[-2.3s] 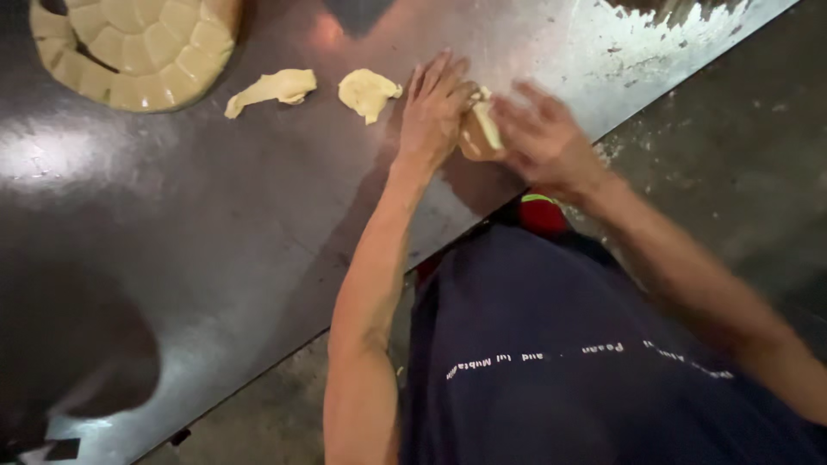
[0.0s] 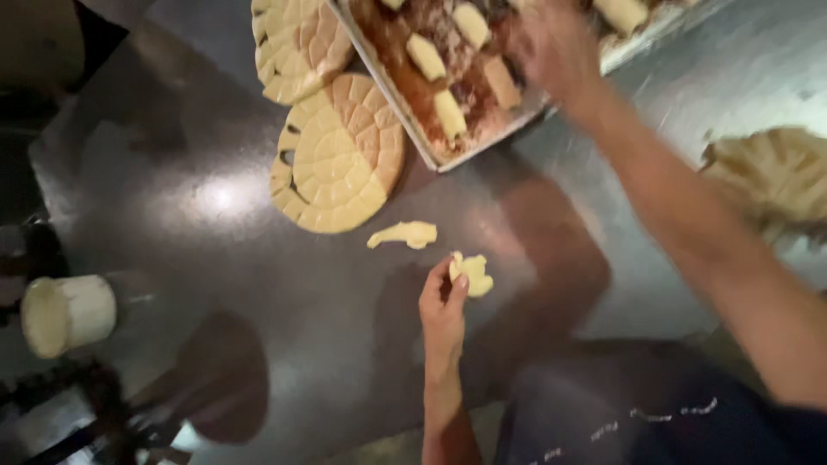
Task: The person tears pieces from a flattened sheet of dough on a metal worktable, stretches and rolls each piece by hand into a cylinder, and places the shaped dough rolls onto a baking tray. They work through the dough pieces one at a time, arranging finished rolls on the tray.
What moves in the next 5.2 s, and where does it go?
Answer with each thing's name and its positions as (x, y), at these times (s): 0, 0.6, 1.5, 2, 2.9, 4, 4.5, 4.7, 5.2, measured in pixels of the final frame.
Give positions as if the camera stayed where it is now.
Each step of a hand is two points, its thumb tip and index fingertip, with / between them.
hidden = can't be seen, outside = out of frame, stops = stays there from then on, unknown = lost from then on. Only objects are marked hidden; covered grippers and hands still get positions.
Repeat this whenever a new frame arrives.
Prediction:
dough piece: (473, 274) (582, 238) (526, 283) (563, 265) (584, 270) hidden hidden hidden hidden
dough piece: (406, 234) (406, 234) (406, 234) (406, 234) (406, 234) (442, 247) (484, 251) (482, 253) (495, 232)
left hand: (463, 273)/(457, 256) (570, 254)/(571, 249) (576, 323)/(562, 305) (568, 314)/(567, 292) (573, 293)/(571, 264) (458, 254)/(445, 250) (490, 261)/(478, 243) (490, 253)/(481, 237) (496, 229)/(487, 216)
right hand: (510, 64)/(520, 68) (588, 256)/(598, 227) (692, 171)/(684, 153) unknown

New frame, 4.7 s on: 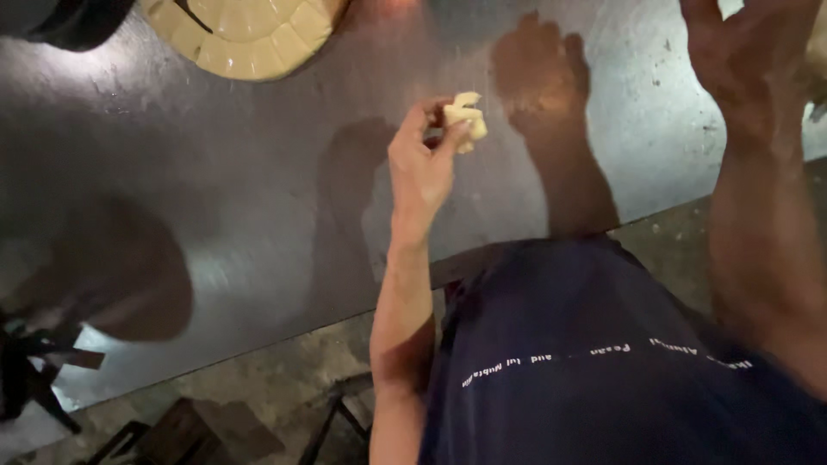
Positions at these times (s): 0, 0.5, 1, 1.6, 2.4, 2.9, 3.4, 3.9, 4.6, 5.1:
dough piece: (464, 120) (467, 97) (525, 198) (525, 161) (611, 179) (425, 202) (531, 145) (542, 152) (526, 192) hidden
left hand: (464, 125)/(453, 103) (465, 98)/(455, 79) (508, 213)/(516, 197) (510, 155)/(509, 149) (608, 146)/(598, 140) (515, 168)/(517, 136) (524, 191)/(527, 170) (516, 156)/(536, 133) (508, 208)/(514, 192) (488, 209)/(502, 170)
right hand: (701, 14)/outside (684, 114)/(694, 99) (815, 273)/(779, 250) (557, 129)/(539, 123) (648, 117)/(628, 135) (676, 66)/(688, 29) (668, 104)/(652, 95) (545, 171)/(544, 151) (544, 209)/(540, 195) (518, 209)/(507, 192)

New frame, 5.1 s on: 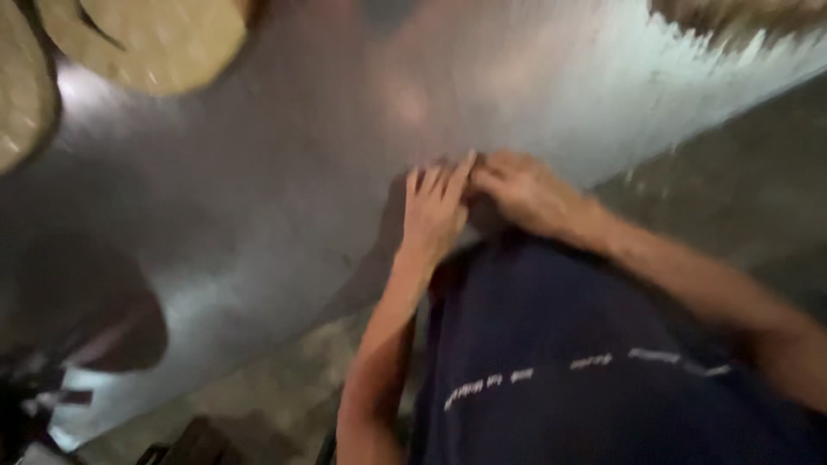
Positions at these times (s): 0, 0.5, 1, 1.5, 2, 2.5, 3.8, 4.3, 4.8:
dough piece: hidden hidden hidden (110, 23) (282, 210) (473, 179) (494, 109) (495, 135) (510, 130)
left hand: (461, 194)/(467, 151) (446, 181)/(410, 155) (392, 136)/(364, 121) (130, 14)/(113, 38) (276, 206)/(265, 196) (468, 202)/(473, 182) (430, 29)/(429, 28) (509, 207)/(512, 174) (527, 116)/(525, 68)

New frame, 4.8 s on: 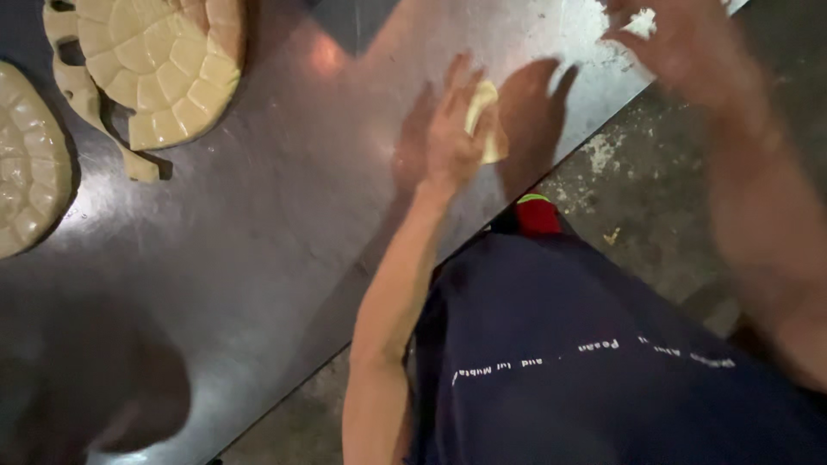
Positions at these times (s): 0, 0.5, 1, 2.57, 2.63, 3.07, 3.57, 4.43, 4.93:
dough piece: (488, 123) (493, 132) (482, 144) hidden hidden hidden hidden hidden hidden
dough piece: (141, 167) (141, 167) (141, 167) (141, 167) (141, 167) (185, 157) (414, 160) (491, 121) (465, 130)
left hand: (501, 106)/(488, 65) (483, 149)/(488, 124) (472, 153)/(464, 132) (372, 148)/(344, 137) (303, 151)/(273, 144) (208, 152)/(196, 155) (425, 168)/(413, 152) (421, 52)/(418, 59) (517, 206)/(508, 167)
right hand: (581, 71)/(594, 44) (499, 159)/(497, 133) (499, 143)/(494, 123) outside outside (611, 77)/(612, 69) (422, 146)/(419, 139) (535, 122)/(535, 132) unknown

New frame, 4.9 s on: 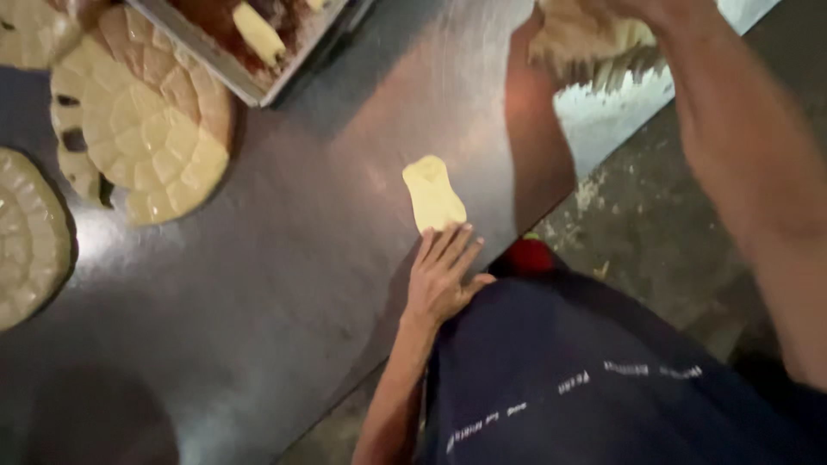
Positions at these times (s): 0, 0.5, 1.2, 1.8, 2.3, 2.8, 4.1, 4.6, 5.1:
dough piece: (433, 195) (446, 187) (444, 189) (454, 228) (421, 148) outside hidden hidden hidden
dough piece: hidden hidden hidden hidden hidden hidden (373, 239) (446, 241) (437, 195)
left hand: (488, 263)/(477, 226) (458, 170)/(456, 148) (459, 235)/(454, 207) (450, 253)/(443, 237) (420, 242)/(386, 220) (206, 225)/(177, 229) (374, 239)/(378, 230) (401, 189)/(404, 196) (474, 251)/(461, 227)

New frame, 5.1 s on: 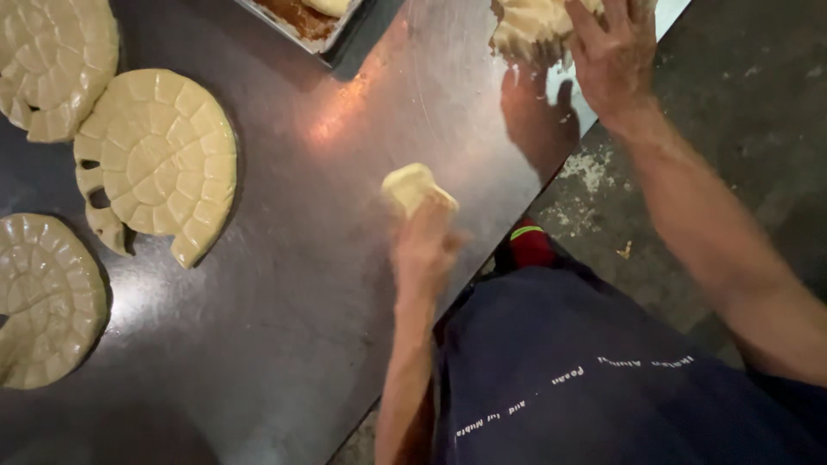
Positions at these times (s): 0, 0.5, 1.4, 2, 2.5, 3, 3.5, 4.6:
dough piece: (417, 191) (430, 194) (432, 197) (448, 222) (387, 53) (358, 30) (330, 8) hidden
dough piece: hidden hidden hidden hidden hidden hidden (194, 252) (288, 256)
left hand: (462, 238)/(445, 217) (474, 255)/(457, 220) (447, 240)/(434, 215) (444, 245)/(428, 222) (411, 220)/(377, 203) (405, 228)/(390, 215) (187, 231)/(162, 240) (300, 257)/(289, 263)
right hand: (571, 40)/(568, 7) (559, 75)/(563, 59) (465, 219)/(449, 207) (472, 225)/(464, 214) (418, 68)/(409, 39) unknown

